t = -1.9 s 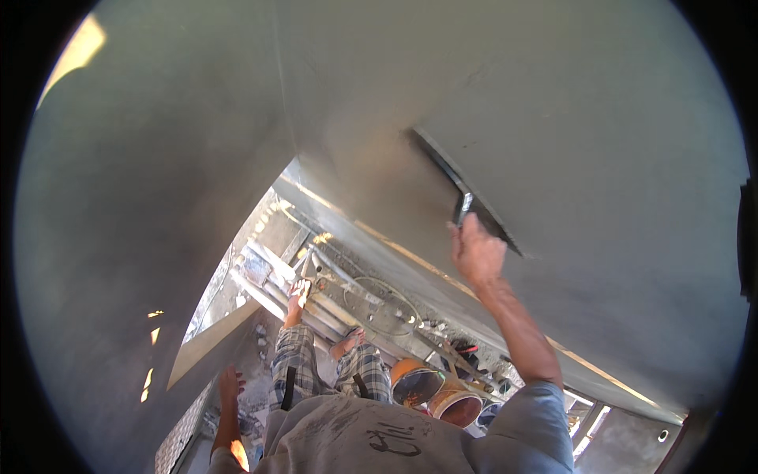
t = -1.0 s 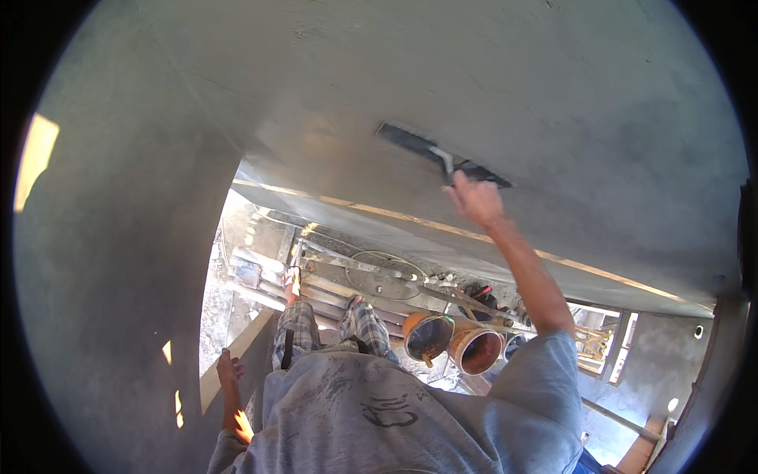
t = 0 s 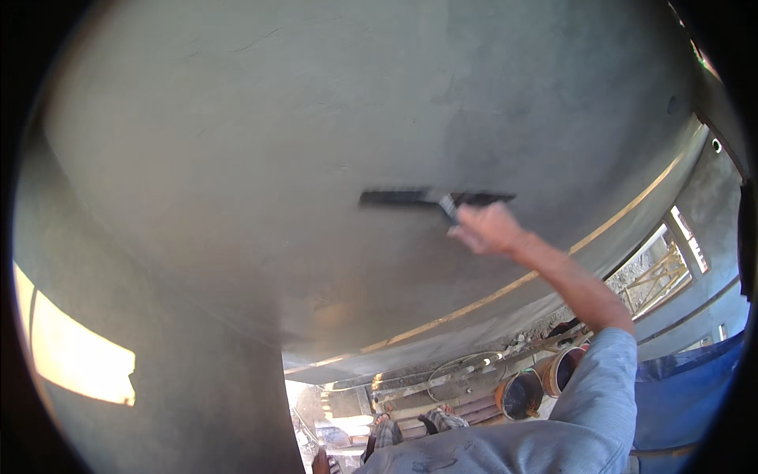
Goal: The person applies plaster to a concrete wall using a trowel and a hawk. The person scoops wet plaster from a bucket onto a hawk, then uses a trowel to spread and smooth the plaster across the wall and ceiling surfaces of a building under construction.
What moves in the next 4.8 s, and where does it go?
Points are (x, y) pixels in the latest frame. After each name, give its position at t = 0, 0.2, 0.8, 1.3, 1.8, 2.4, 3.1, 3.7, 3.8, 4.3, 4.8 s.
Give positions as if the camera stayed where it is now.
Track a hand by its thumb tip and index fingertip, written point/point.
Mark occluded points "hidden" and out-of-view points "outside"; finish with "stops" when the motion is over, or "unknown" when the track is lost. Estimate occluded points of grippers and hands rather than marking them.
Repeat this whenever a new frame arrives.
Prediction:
rectangular steel finishing trowel: (438, 198) (511, 124) (442, 372) (432, 382) (470, 369) (509, 359) (523, 382) (517, 396) (516, 397) (520, 372) (507, 356)
wooden-handled scooping trowel: hidden hidden (526, 403) (526, 403) (526, 403) (520, 392) (528, 414) (503, 431) (501, 430) (506, 410) (514, 407)
orange plaster bucket with green handle grip: (519, 395) (519, 395) (519, 395) (519, 395) (519, 395) (519, 395) (523, 405) (519, 415) (519, 415) (519, 404) (518, 394)
left hand: (320, 446)/(328, 449) (347, 393)/(346, 386) (435, 379)/(436, 384) (431, 372)/(427, 381) (467, 366)/(470, 371) (505, 360)/(505, 361) (522, 379)/(523, 383) (517, 394)/(518, 394) (516, 392)/(517, 394) (521, 373)/(521, 373) (503, 360)/(503, 363)
right hand: (456, 233)/(468, 220) (499, 191)/(517, 186) (432, 396)/(438, 390) (525, 417)/(525, 417) (525, 410)/(529, 412) (522, 397)/(524, 394) (525, 423)/(531, 420) (501, 437)/(504, 437) (499, 435)/(500, 437) (503, 422)/(495, 425) (509, 423)/(501, 424)

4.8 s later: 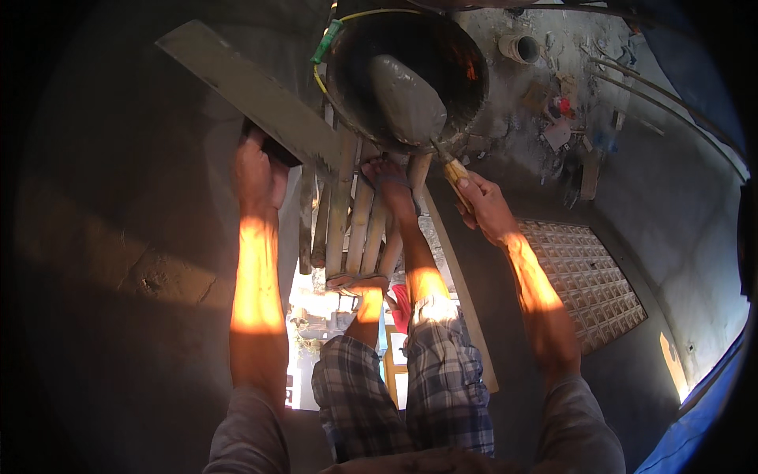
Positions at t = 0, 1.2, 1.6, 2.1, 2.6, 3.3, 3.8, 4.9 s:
rectangular steel finishing trowel: (251, 95) (328, 131) (273, 222) (205, 459) outside outside hidden hidden
wooden-handled scooping trowel: (426, 128) (481, 128) (458, 106) hidden hidden hidden hidden hidden
left hand: (253, 120)/(273, 108) (304, 162)/(336, 147) (270, 230)/(304, 211) (214, 465)/(208, 458) outside outside outside/(301, 466) outside
right hand: (458, 179)/(447, 184) (512, 201)/(507, 193) (458, 108)/(487, 91) (502, 217)/(511, 186) (217, 418)/(190, 377) outside unknown

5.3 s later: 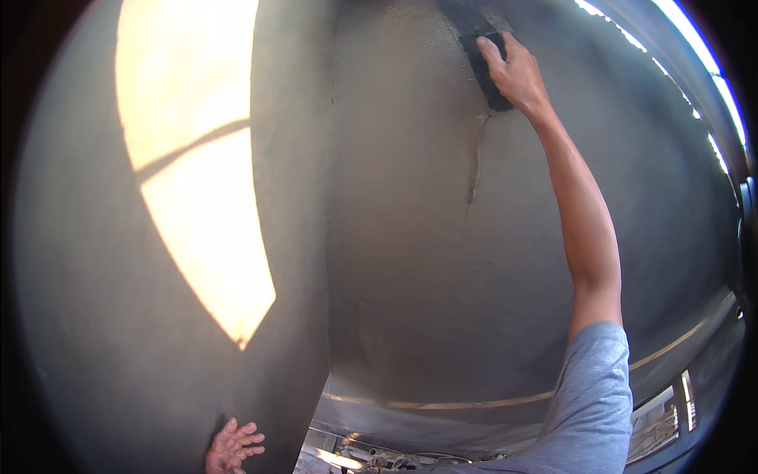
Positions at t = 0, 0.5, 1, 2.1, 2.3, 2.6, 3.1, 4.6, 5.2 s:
rectangular steel finishing trowel: (483, 45) (518, 238) (440, 270) (488, 302) (512, 252) (614, 175) (449, 301) (560, 259) (670, 197)
left hand: (236, 473)/(232, 419) (234, 460)/(226, 408) (244, 462)/(229, 413) (286, 445)/(273, 404) (286, 446)/(274, 415) (275, 461)/(265, 436) (321, 453)/(310, 436) (352, 428)/(346, 418) (352, 445)/(345, 437)
right hand: (483, 45)/(499, 39) (507, 283)/(517, 266) (446, 299)/(450, 285) (509, 318)/(508, 306) (525, 287)/(530, 273) (609, 206)/(612, 196) (456, 326)/(460, 313) (567, 289)/(575, 281) (663, 211)/(665, 210)

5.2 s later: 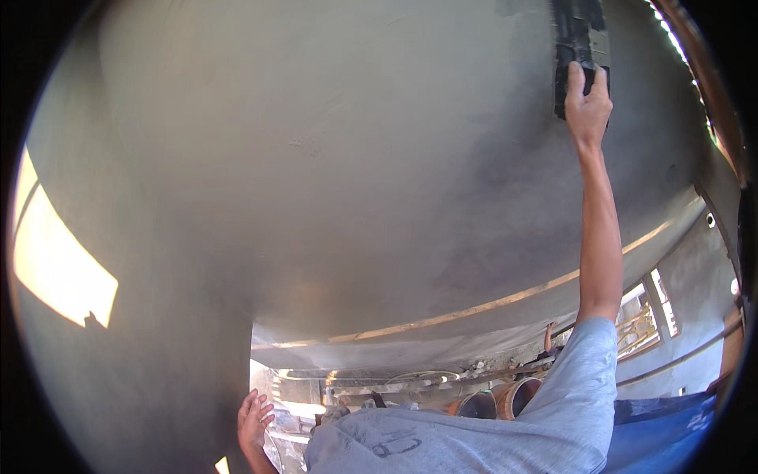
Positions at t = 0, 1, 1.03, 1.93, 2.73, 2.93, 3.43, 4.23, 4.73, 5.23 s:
rectangular steel finishing trowel: (582, 50) outside outside outside (568, 30) (574, 60) outside outside (349, 274) (338, 357)
left hand: (255, 400)/(254, 393) (256, 399)/(262, 386) (253, 400)/(259, 386) (240, 336)/(241, 319) (197, 352)/(199, 337) (212, 369)/(215, 357) (224, 376)/(226, 361) (252, 406)/(251, 393) (258, 414)/(259, 404) (322, 376)/(332, 389)
right hand: (572, 68)/(579, 70) outside outside outside (592, 15)/(593, 33) (606, 68)/(585, 64) outside (486, 12)/(495, 12) (359, 294)/(368, 282) (333, 379)/(346, 371)

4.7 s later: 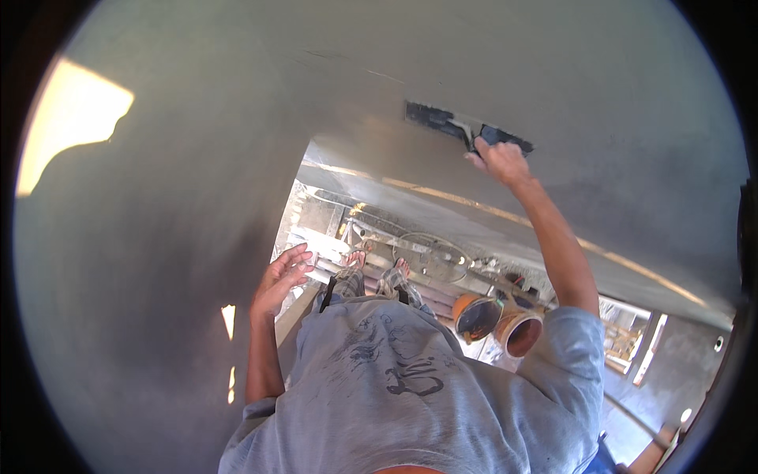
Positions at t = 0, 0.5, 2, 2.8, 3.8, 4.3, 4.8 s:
rectangular steel finishing trowel: (468, 129) (411, 212) (462, 251) (485, 279) (504, 287) (500, 292) (500, 285)
wooden-handled scooping trowel: hidden hidden (479, 328) (469, 322) (473, 319) (470, 314) (480, 321)
left hand: (304, 263)/(306, 246) (386, 228)/(386, 242) (461, 249)/(457, 253) (485, 274)/(484, 280) (504, 284)/(503, 290) (500, 287)/(498, 294) (498, 282)/(497, 289)
right hand: (470, 156)/(484, 149) (397, 235)/(412, 231) (461, 338)/(466, 342) (465, 334)/(462, 335) (464, 330)/(470, 330) (458, 326)/(466, 323) (471, 329)/(478, 327)

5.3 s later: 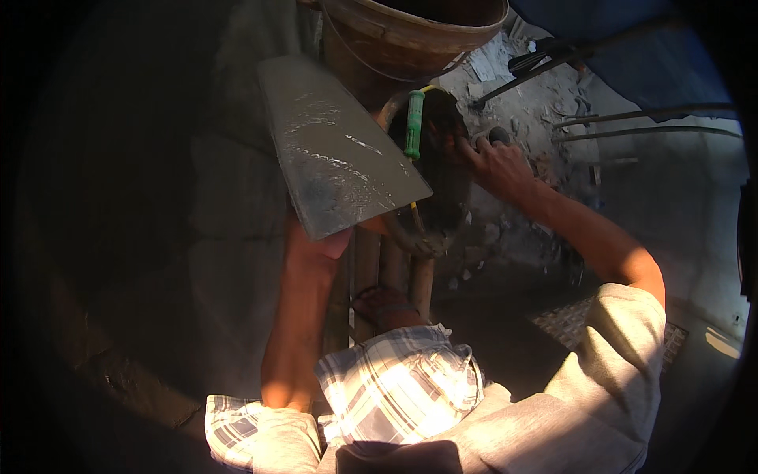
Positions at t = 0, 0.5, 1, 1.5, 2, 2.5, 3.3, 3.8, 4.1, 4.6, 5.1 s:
rectangular steel finishing trowel: (336, 147) (348, 160) (303, 97) (234, 79) (195, 162) (285, 153) (317, 142) (272, 140) (156, 188) (183, 464) outside
wooden-handled scooping trowel: (444, 140) (456, 168) (411, 221) (374, 203) (389, 192) (301, 175) (321, 103) (442, 160) hidden hidden hidden
orange plaster bucket with green handle grip: (415, 172) (421, 179) (394, 175) (365, 165) stops
left hand: (324, 173)/(333, 155) (333, 190)/(341, 167) (283, 114)/(303, 106) (228, 113)/(252, 102) (192, 188)/(214, 167) (270, 185)/(311, 147) (321, 178)/(338, 149) (293, 208)/(301, 174) (264, 267)/(252, 236) (192, 454)/(179, 434) outside
right hand: (470, 161)/(463, 135) (476, 189)/(474, 173) (444, 231)/(449, 231) (428, 222)/(439, 246) (449, 219)/(451, 240) (432, 254)/(437, 219) (505, 181)/(477, 194) (494, 144)/(504, 154) (423, 127)/(440, 109) unknown

